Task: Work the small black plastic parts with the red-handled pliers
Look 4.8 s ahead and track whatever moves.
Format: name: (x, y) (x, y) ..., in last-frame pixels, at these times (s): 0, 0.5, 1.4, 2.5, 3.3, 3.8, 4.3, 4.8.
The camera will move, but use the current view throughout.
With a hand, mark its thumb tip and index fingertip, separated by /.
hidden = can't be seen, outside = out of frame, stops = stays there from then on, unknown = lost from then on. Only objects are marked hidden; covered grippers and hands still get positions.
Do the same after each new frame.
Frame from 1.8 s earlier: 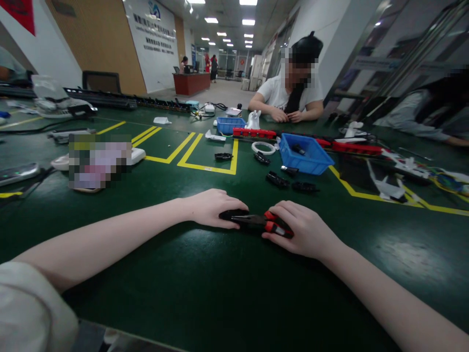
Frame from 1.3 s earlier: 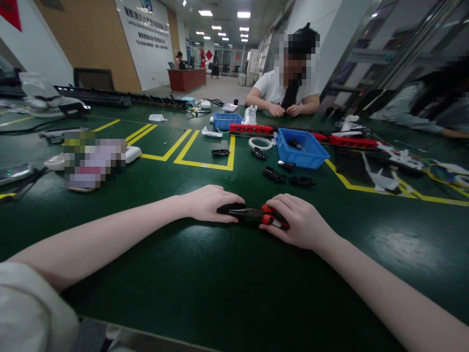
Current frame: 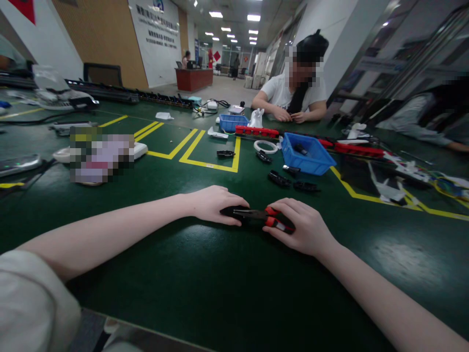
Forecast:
red-handled pliers: (265, 218) (264, 219) (265, 219) (264, 219) (265, 221) (265, 219) (275, 206) (275, 205)
left hand: (239, 225)/(247, 209) (238, 224)/(248, 209) (239, 224)/(248, 210) (240, 225)/(248, 210) (239, 226)/(248, 209) (240, 222)/(244, 208) (241, 219)/(246, 201) (232, 231)/(248, 188)
right hand: (265, 228)/(268, 211) (264, 229)/(267, 212) (266, 229)/(269, 212) (264, 227)/(269, 210) (265, 229)/(268, 213) (270, 225)/(269, 213) (276, 214)/(276, 198) (277, 213)/(278, 197)

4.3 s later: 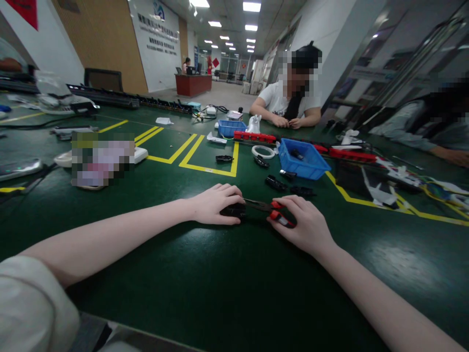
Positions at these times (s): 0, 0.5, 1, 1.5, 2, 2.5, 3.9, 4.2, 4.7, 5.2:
red-handled pliers: (272, 210) (272, 209) (266, 215) (261, 218) (260, 220) (261, 221) (262, 222) (262, 221) stops
left hand: (239, 223)/(244, 206) (231, 235)/(246, 193) (235, 230)/(245, 199) (236, 233)/(239, 204) (237, 233)/(241, 206) (237, 236)/(242, 208) (237, 236)/(242, 206) (238, 236)/(243, 206) (238, 233)/(241, 207) (238, 230)/(241, 206)
right hand: (272, 218)/(273, 203) (273, 217)/(275, 202) (265, 224)/(269, 209) (260, 228)/(263, 212) (260, 229)/(264, 211) (261, 230)/(267, 216) (259, 232)/(265, 219) (259, 231)/(265, 215) (260, 229)/(265, 213) (261, 226)/(267, 209)

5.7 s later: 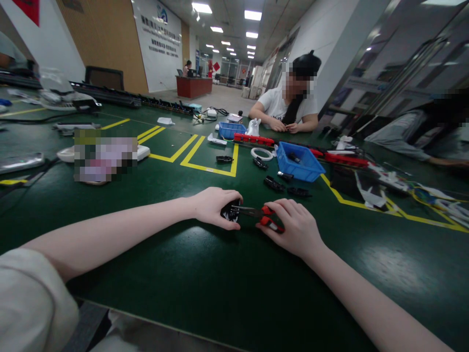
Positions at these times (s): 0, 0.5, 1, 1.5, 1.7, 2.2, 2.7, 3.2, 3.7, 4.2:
right hand: (260, 223)/(266, 206) (260, 223)/(266, 206) (259, 225)/(262, 206) (258, 228)/(261, 212) (258, 228)/(260, 212) (257, 227)/(256, 208) (142, 254)/(144, 218) (38, 240)/(64, 231) (192, 228)/(194, 225) (264, 230)/(263, 204)

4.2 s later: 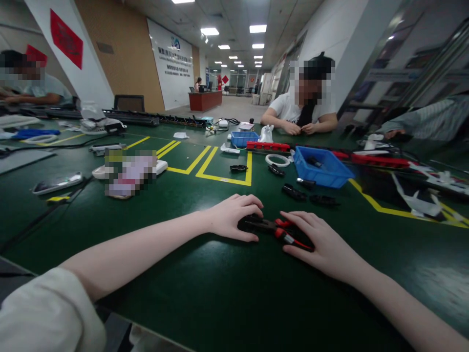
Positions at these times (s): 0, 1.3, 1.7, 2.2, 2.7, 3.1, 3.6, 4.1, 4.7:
red-handled pliers: (280, 230) (292, 234) (290, 234) (292, 233) (289, 233) (288, 237) (293, 233) (296, 224) (290, 221)
left hand: (258, 242)/(264, 219) (256, 240)/(253, 224) (255, 239)/(251, 224) (256, 239)/(251, 223) (255, 239)/(251, 224) (256, 239)/(263, 214) (256, 239)/(259, 219) (255, 236)/(260, 202) (248, 225)/(260, 218)
right hand: (287, 246)/(283, 217) (305, 248)/(297, 223) (301, 247)/(295, 224) (304, 246)/(297, 223) (300, 248)/(292, 224) (297, 253)/(292, 230) (302, 246)/(298, 223) (304, 238)/(302, 217) (295, 245)/(285, 226)

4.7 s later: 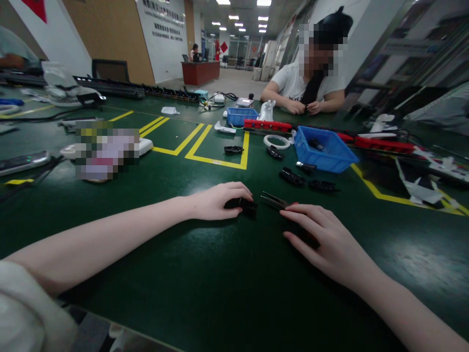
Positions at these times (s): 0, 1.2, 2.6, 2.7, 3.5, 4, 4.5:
red-handled pliers: (287, 208) (296, 212) (296, 212) (294, 212) (292, 218) (298, 220) (294, 226)
small black plastic part: (242, 205) (269, 228) (255, 226) (254, 223) (242, 213) (240, 212) (240, 217)
left hand: (240, 211)/(253, 204) (257, 233)/(263, 221) (253, 238)/(255, 229) (253, 237)/(254, 226) (241, 232)/(263, 190) (239, 234)/(261, 199) (241, 238)/(267, 202)
right hand: (290, 232)/(281, 213) (290, 244)/(277, 240) (290, 231)/(279, 214) (296, 226)/(293, 202) (299, 229)/(297, 207) (306, 230)/(303, 205) (301, 236)/(298, 210)

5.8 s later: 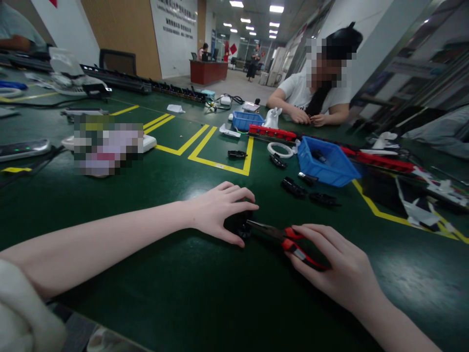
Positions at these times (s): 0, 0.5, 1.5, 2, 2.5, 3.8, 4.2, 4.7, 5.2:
left hand: (242, 245)/(260, 208) (243, 242)/(262, 210) (239, 239)/(256, 223) (241, 238)/(245, 224) (242, 244)/(245, 224) (249, 248)/(258, 210) (248, 249)/(264, 204) (246, 250)/(265, 204) (247, 251)/(260, 211)

